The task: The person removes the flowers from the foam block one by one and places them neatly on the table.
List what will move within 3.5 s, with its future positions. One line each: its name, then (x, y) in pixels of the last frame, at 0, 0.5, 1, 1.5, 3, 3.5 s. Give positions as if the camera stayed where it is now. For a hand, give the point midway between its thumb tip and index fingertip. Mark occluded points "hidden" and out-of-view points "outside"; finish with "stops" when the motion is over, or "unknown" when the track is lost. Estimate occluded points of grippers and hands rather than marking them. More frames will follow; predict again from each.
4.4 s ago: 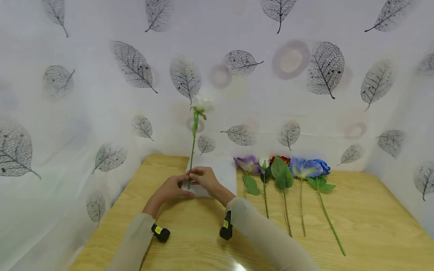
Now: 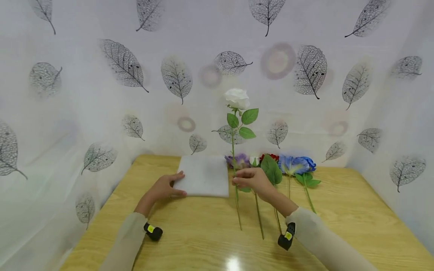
white rose with green leafy stem: (233, 142) (245, 152) (264, 153) (287, 156) (322, 176) (329, 182)
right hand: (233, 179) (249, 185) (268, 188) (290, 186) (329, 201) (339, 208)

